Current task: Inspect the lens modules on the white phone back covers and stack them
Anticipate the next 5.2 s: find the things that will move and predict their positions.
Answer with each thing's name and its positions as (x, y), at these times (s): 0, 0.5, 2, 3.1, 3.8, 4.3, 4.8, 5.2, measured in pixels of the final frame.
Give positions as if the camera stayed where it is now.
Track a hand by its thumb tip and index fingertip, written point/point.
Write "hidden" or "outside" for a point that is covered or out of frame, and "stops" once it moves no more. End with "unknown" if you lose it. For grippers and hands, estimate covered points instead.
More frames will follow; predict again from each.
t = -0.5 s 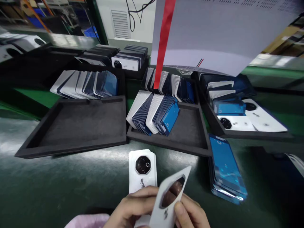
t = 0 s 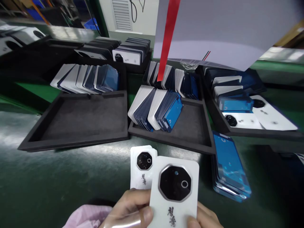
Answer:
white phone back cover: hidden (166, 194) (171, 203) (169, 203) (142, 183) (142, 191) (139, 200) hidden
stack of white phone back covers: (142, 172) (142, 172) (142, 172) (142, 172) (143, 181) (143, 189) (140, 195) (109, 219)

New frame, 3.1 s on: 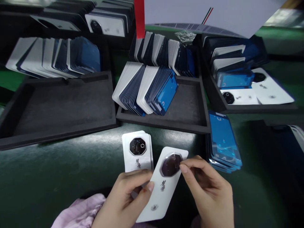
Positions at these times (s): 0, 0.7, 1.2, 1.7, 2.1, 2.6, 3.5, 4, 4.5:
white phone back cover: (163, 184) (135, 167) (136, 175) (134, 182) hidden hidden hidden hidden hidden
stack of white phone back covers: (138, 159) (137, 166) (138, 172) (136, 177) (101, 204) (128, 190) (182, 162) (168, 104) (161, 137)
left hand: (156, 180)/(161, 199) (119, 169)/(117, 150) (125, 172)/(123, 150) (125, 171)/(125, 150) (117, 208)/(124, 176) unknown
right hand: (180, 165)/(181, 171) (144, 161)/(151, 146) (142, 171)/(154, 145) (134, 163)/(137, 163) (124, 199)/(109, 194) unknown

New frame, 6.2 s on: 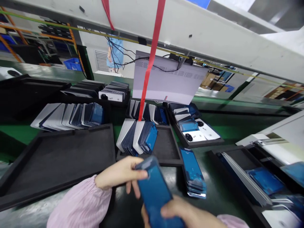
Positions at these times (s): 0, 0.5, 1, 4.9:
stack of white phone back covers: (158, 195) (162, 140) hidden (152, 139)
left hand: (151, 174)/(148, 177) (149, 165)/(150, 166) (146, 160)/(147, 160) unknown
right hand: (159, 206)/(148, 209) (154, 133)/(154, 135) unknown

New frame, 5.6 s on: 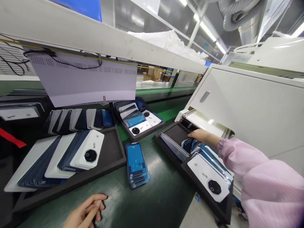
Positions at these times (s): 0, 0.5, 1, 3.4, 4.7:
bunch of blue-filmed phone back covers: (190, 144) (169, 150) outside outside outside
right hand: (187, 136)/(186, 133) (165, 157)/(163, 150) outside (55, 208)/(60, 201) outside

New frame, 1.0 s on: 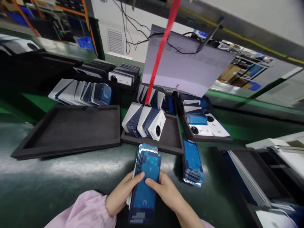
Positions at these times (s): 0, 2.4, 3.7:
bunch of blue-filmed phone back covers: (145, 182) (111, 163) (111, 163)
white phone back cover: hidden (114, 199) (136, 182)
left hand: (145, 170)/(151, 171) (117, 197)/(132, 182) (137, 166)/(141, 168)
right hand: (145, 179)/(142, 174) (139, 153)/(139, 150) (142, 178)/(144, 192)

